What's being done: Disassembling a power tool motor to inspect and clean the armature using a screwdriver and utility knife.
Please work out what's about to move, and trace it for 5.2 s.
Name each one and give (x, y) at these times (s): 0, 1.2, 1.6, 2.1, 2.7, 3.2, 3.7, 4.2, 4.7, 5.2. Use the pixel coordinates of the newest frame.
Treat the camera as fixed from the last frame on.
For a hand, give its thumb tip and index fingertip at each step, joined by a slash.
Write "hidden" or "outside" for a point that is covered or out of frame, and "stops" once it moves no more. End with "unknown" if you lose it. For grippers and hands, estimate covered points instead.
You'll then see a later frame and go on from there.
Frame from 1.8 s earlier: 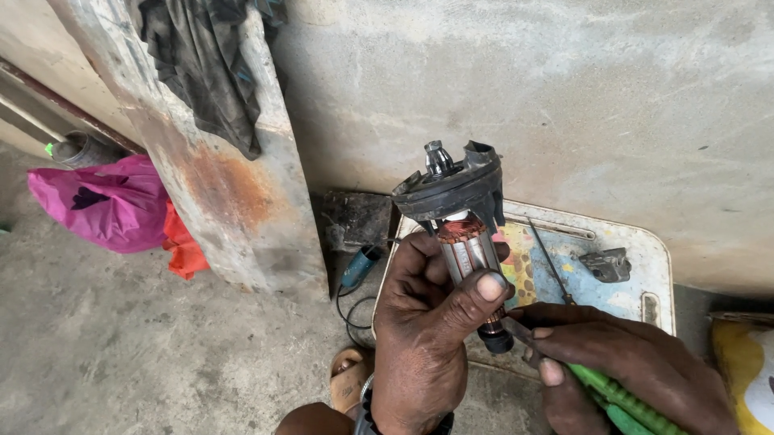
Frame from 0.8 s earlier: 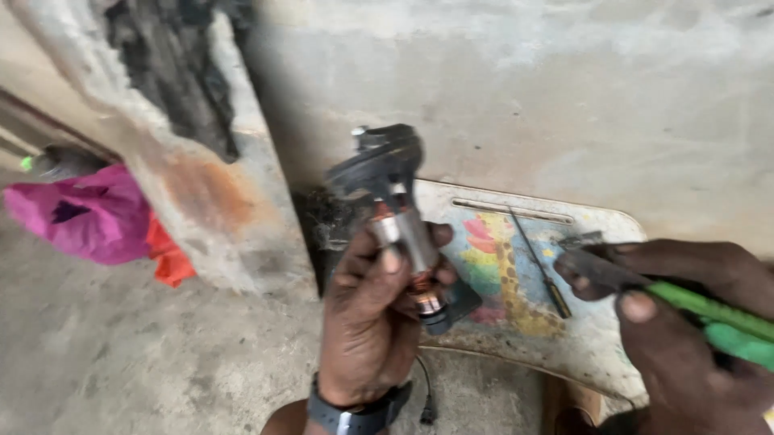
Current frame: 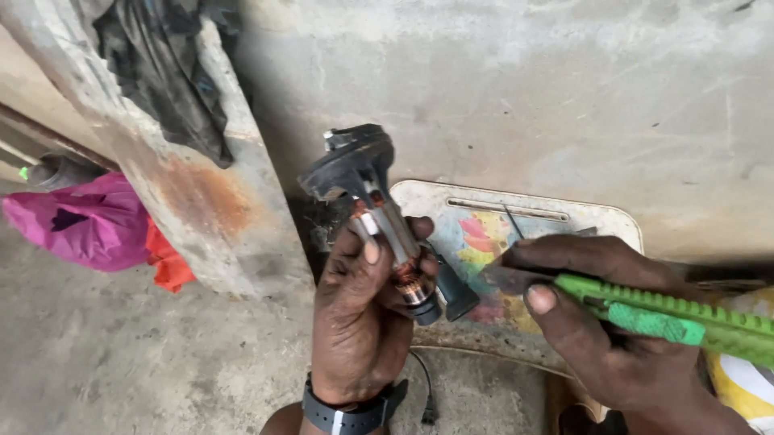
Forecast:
motor armature with black end housing: (377, 219) (402, 233) (403, 230) (404, 230) (401, 237) (399, 235) (399, 232) (404, 233) (400, 239) (400, 242)
green utility knife: (659, 314) (596, 351) (599, 356) (594, 353) (607, 360) (591, 360) (589, 365) (599, 351) (615, 338) (599, 362)
left hand: (377, 248)/(390, 211) (415, 268)/(412, 237) (420, 267)/(407, 233) (419, 266)/(409, 231) (390, 268)/(411, 230) (399, 274)/(409, 233) (403, 272)/(411, 235) (414, 271)/(415, 235) (387, 272)/(415, 232) (387, 277)/(414, 233)
right hand: (532, 296)/(528, 254) (491, 336)/(490, 311) (488, 329)/(497, 316) (485, 330)/(490, 308) (495, 343)/(492, 319) (484, 336)/(484, 320) (483, 344)/(486, 328) (489, 328)/(492, 316) (507, 327)/(503, 320) (491, 355)/(490, 327)

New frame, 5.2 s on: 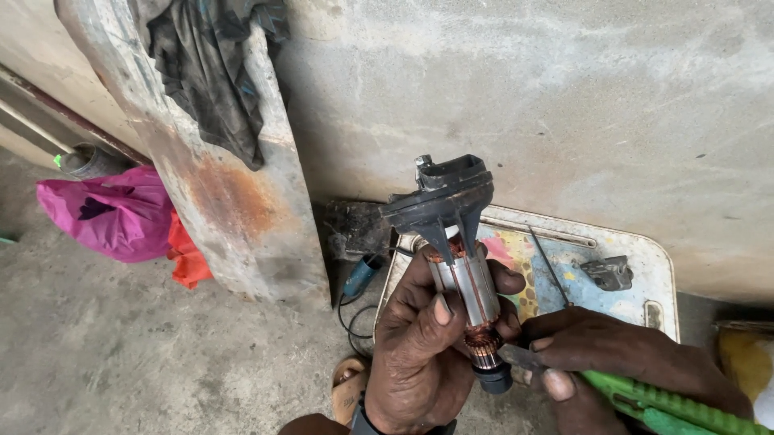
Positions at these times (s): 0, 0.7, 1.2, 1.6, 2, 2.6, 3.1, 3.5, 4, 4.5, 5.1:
motor armature with black end housing: (458, 266) (458, 262) (460, 262) (443, 267) (517, 373) (420, 242) (442, 252) (447, 258) (455, 257) stops
green utility knife: (668, 408) (658, 409) (684, 398) (738, 340) (754, 310) outside (689, 399) (668, 409) (658, 407) (661, 411) (657, 403)
left hand: (447, 304)/(470, 256) (459, 304)/(460, 258) (457, 300)/(467, 255) (418, 294)/(470, 246) (475, 412)/(538, 321) (404, 274)/(445, 225) (423, 286)/(464, 234) (430, 292)/(461, 233) (444, 291)/(466, 240) (447, 294)/(468, 246) (459, 297)/(461, 253)
right hand: (543, 388)/(541, 358) (542, 382)/(538, 357) (541, 379)/(543, 374) (651, 328)/(623, 327) (726, 315)/(729, 292) (698, 328)/(708, 286) (554, 378)/(549, 340) (542, 388)/(526, 352) (544, 387)/(522, 347) (537, 385)/(517, 352) (536, 371)/(535, 342)

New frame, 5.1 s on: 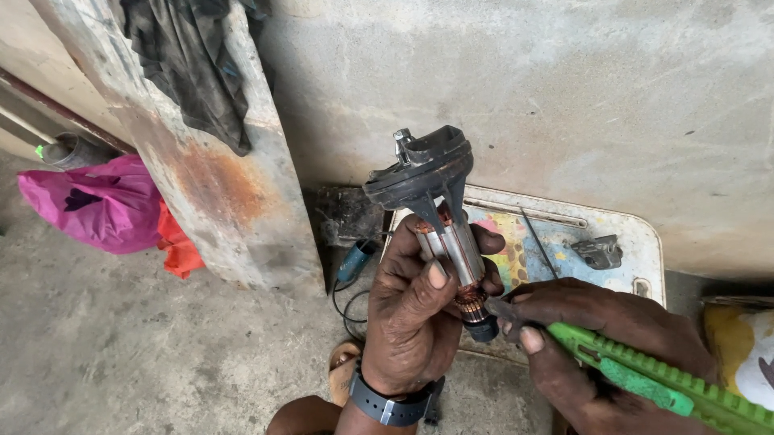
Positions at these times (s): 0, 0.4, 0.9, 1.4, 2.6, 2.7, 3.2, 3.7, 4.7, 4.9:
motor armature with black end housing: (441, 228) (448, 230) (452, 232) (454, 236) (438, 248) (441, 247) (444, 247) (446, 245) (432, 246) (432, 247)
green utility knife: (641, 369) (649, 371) (654, 364) (652, 364) (659, 380) (657, 380) (652, 377) (650, 381) (671, 374) (660, 378)
left hand: (444, 269)/(447, 228) (451, 272)/(455, 223) (453, 271)/(458, 227) (456, 273)/(461, 229) (420, 290)/(455, 228) (423, 290)/(457, 230) (438, 289)/(460, 235) (438, 287)/(456, 232) (413, 277)/(452, 220) (413, 279)/(458, 227)
right hand: (523, 342)/(523, 315) (522, 337)/(528, 317) (528, 341)/(527, 314) (528, 346)/(522, 316) (548, 373)/(529, 338) (542, 368)/(532, 334) (527, 359)/(522, 336) (528, 355)/(524, 348) (541, 358)/(540, 341) (536, 359)/(536, 334)

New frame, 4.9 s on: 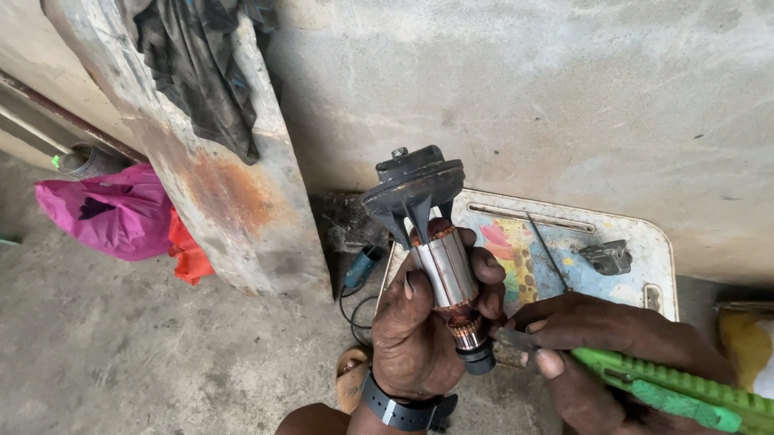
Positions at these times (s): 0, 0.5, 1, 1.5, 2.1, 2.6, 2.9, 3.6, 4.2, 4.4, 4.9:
motor armature with black end housing: (439, 251) (442, 253) (446, 253) (453, 253) (452, 253) (386, 223) (366, 231) (494, 231) (529, 243) (488, 241) (452, 228)
green utility knife: (671, 384) (663, 388) (660, 388) (662, 386) (667, 380) outside outside (687, 315) (649, 351) (697, 349) (622, 367)
left hand: (420, 283)/(465, 231) (425, 290)/(469, 233) (432, 293)/(468, 230) (439, 296)/(468, 237) (437, 293)/(469, 231) (376, 256)/(402, 213) (360, 254)/(373, 222) (478, 243)/(506, 222) (520, 284)/(546, 223) (485, 280)/(482, 242) (463, 258)/(465, 231)
right hand: (545, 364)/(544, 338) (535, 378)/(525, 347) (534, 370)/(528, 345) (535, 363)/(534, 346) (541, 371)/(527, 347) (629, 290)/(638, 273) (655, 314)/(653, 302) (622, 285)/(613, 280) (575, 303)/(572, 286) (606, 273)/(601, 244) (541, 323)/(554, 273)

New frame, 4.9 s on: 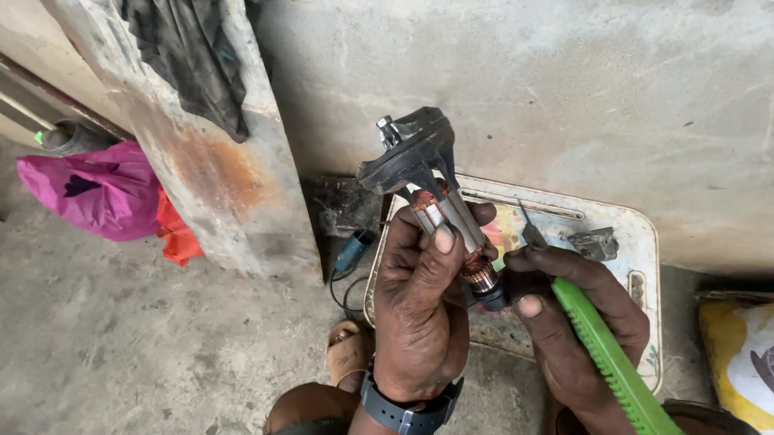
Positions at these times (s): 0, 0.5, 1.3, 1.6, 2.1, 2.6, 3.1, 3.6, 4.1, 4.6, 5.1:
motor armature with black end housing: (437, 208) (435, 208) (425, 225) (419, 226) (419, 230) (438, 230) stops
green utility knife: (601, 350) (584, 354) (554, 361) (592, 374) (669, 360) (635, 345) (627, 338) (614, 351) (613, 345) stops
left hand: (447, 238)/(450, 212) (436, 244)/(449, 192) (439, 241)/(461, 198) (417, 237)/(459, 202) (405, 235)/(454, 206) (435, 233)/(476, 215) (443, 236)/(471, 215) (449, 235)/(466, 217) (455, 233)/(470, 219) (454, 230)/(464, 216) (453, 229)/(471, 215)
right hand: (524, 308)/(539, 258) (500, 314)/(522, 269) (483, 324)/(524, 292) (522, 336)/(545, 300) (559, 323)/(558, 287) (511, 325)/(527, 300) (509, 318)/(520, 299) (503, 324)/(518, 304) (499, 318)/(507, 302) (503, 318)/(511, 301) (503, 319)/(517, 300)

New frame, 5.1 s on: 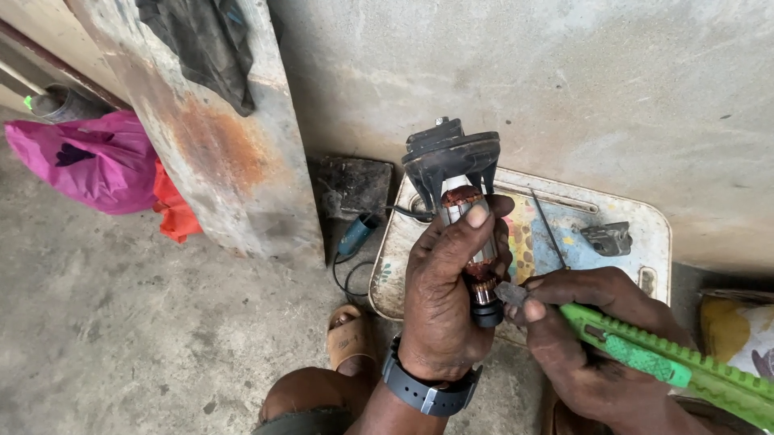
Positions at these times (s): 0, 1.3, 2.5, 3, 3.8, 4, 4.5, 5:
motor armature with black end housing: (464, 215) (470, 216) (473, 217) (478, 220) (438, 207) (476, 215) (516, 248) (523, 306)
green utility knife: (653, 350) (655, 346) (644, 348) (655, 347) outside outside outside hidden
left hand: (478, 218)/(496, 202) (482, 219)/(498, 208) (488, 222)/(502, 207) (491, 221)/(507, 211) (440, 209)/(454, 189) (482, 218)/(501, 198) (512, 252)/(565, 243) (519, 327)/(593, 312)
right hand: (527, 318)/(543, 298) (530, 314)/(533, 298) (521, 308)/(530, 290) (530, 315)/(528, 295) outside outside outside (771, 290)/(726, 257)

